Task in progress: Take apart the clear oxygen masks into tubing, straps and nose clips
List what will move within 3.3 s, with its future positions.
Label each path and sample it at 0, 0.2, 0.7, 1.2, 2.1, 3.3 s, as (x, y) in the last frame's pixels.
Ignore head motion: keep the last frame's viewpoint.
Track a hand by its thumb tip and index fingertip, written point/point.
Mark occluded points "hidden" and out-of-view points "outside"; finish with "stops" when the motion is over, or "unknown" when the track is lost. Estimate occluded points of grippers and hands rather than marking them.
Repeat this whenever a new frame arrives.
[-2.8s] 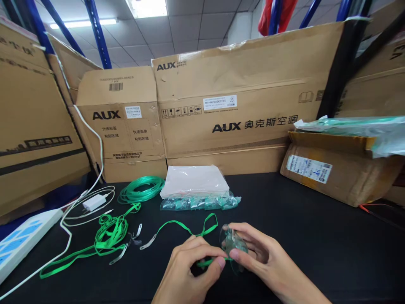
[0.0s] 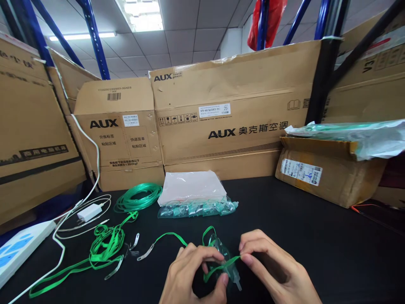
clear oxygen mask: (224, 262) (224, 262) (225, 262) (225, 262) (230, 242) (227, 252)
green elastic strap: (210, 269) (212, 269) (214, 268) (214, 267) (199, 245) (209, 241)
left hand: (211, 269)/(222, 260) (211, 268)/(222, 260) (212, 270)/(221, 260) (211, 271)/(221, 261) (160, 227)/(163, 230) (204, 238)/(201, 245)
right hand: (240, 251)/(243, 263) (245, 246)/(249, 260) (254, 240)/(256, 252) (263, 239)/(253, 251) (233, 242)/(227, 235) (232, 253)/(224, 244)

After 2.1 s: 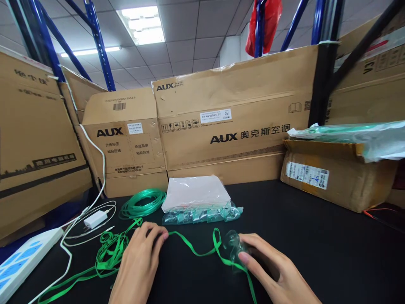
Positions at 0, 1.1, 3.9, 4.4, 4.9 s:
clear oxygen mask: (235, 250) (233, 260) hidden (237, 273) (237, 270)
green elastic strap: (204, 253) (214, 248) (206, 252) (202, 258) (213, 244)
left hand: (163, 234)/(167, 237) (208, 246)/(205, 253) (216, 268)/(216, 269) (178, 250)/(179, 245) (227, 275)/(236, 260)
right hand: (239, 250)/(231, 242) (238, 261)/(228, 252) unknown

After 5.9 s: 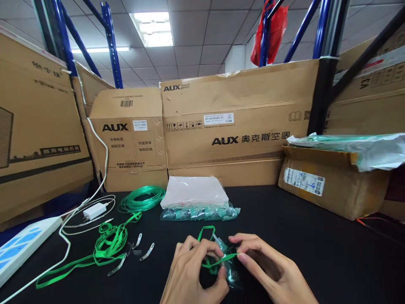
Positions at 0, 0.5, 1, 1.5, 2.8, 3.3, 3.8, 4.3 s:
clear oxygen mask: (228, 265) (232, 270) (233, 271) (229, 267) (240, 253) (251, 250) (249, 254) (247, 257)
green elastic strap: (208, 249) (208, 252) (210, 252) (210, 252) (217, 248) (212, 264) (212, 258) (213, 252)
left hand: (213, 269)/(221, 259) (215, 272)/(225, 260) (214, 274)/(225, 260) (211, 269)/(222, 258) (224, 277)/(215, 244) (189, 267)/(190, 269) (150, 207)/(152, 207) (140, 196)/(139, 195)
right hand: (237, 252)/(237, 258) (233, 261)/(234, 262) (233, 259)/(234, 269) (237, 256)/(236, 260) (233, 265)/(232, 242) (244, 257)/(236, 234) unknown

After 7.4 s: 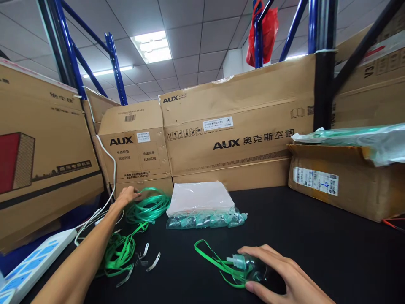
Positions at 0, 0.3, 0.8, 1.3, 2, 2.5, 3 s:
clear oxygen mask: (254, 269) (253, 268) (253, 268) (252, 269) (297, 252) stops
green elastic strap: (219, 263) (218, 262) (218, 262) (218, 262) (261, 247) stops
coiled green tubing: (149, 201) (138, 177) (139, 156) (132, 148) (130, 149) (136, 154) (138, 142)
left hand: (141, 194)/(139, 190) (132, 165)/(128, 163) (127, 141)/(122, 141) (117, 133)/(113, 134) (114, 135)/(110, 138) (121, 140)/(120, 143) (119, 128)/(120, 129)

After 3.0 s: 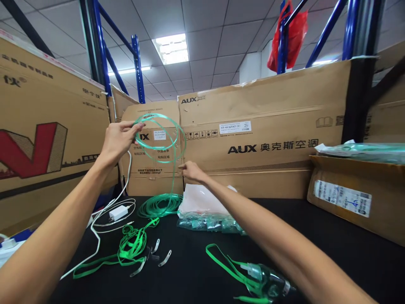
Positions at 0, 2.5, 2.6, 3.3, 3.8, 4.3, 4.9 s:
clear oxygen mask: (269, 281) (269, 281) (269, 281) (269, 281) (322, 268) (284, 248) (250, 270)
green elastic strap: (232, 269) (232, 269) (232, 269) (232, 269) (232, 269) (253, 257) (231, 290)
coiled green tubing: (159, 139) (213, 298) (212, 298) (215, 294) (217, 281) (221, 283) (224, 279)
left hand: (143, 125)/(144, 126) (184, 244)/(187, 248) (192, 242)/(194, 244) (200, 258)/(212, 250) (201, 251)/(208, 246) (204, 255)/(209, 245) (211, 262)/(216, 255)
right hand: (172, 167)/(173, 163) outside outside outside (312, 262)/(304, 240) (268, 251)/(272, 240) (232, 272)/(228, 254)

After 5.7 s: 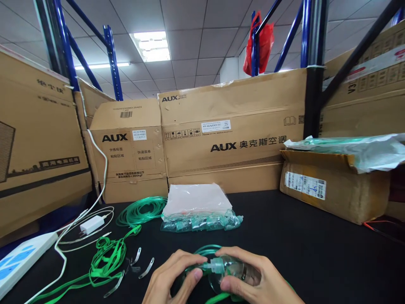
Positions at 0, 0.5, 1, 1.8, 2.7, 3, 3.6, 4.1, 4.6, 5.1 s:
clear oxygen mask: (234, 270) (236, 273) (238, 274) (239, 282) (237, 283) (238, 283) (237, 278) (237, 281) (238, 283) (236, 278)
green elastic strap: (219, 297) (217, 297) (222, 302) outside outside outside outside outside outside outside
left hand: (201, 268)/(207, 264) (204, 271)/(206, 267) (202, 275)/(208, 272) (198, 277)/(208, 279) (202, 281)/(210, 282) (203, 280)/(206, 282) (201, 278)/(209, 276) (204, 281)/(210, 283) (201, 281)/(208, 281) (204, 277)/(208, 282)
right hand: (216, 281)/(212, 259) (219, 290)/(219, 265) (219, 285)/(216, 272) (218, 294)/(215, 276) (219, 295)/(213, 269) (218, 298)/(213, 270) (218, 289)/(215, 271) (219, 296)/(216, 279) (217, 299)/(214, 277) (220, 292)/(214, 267)

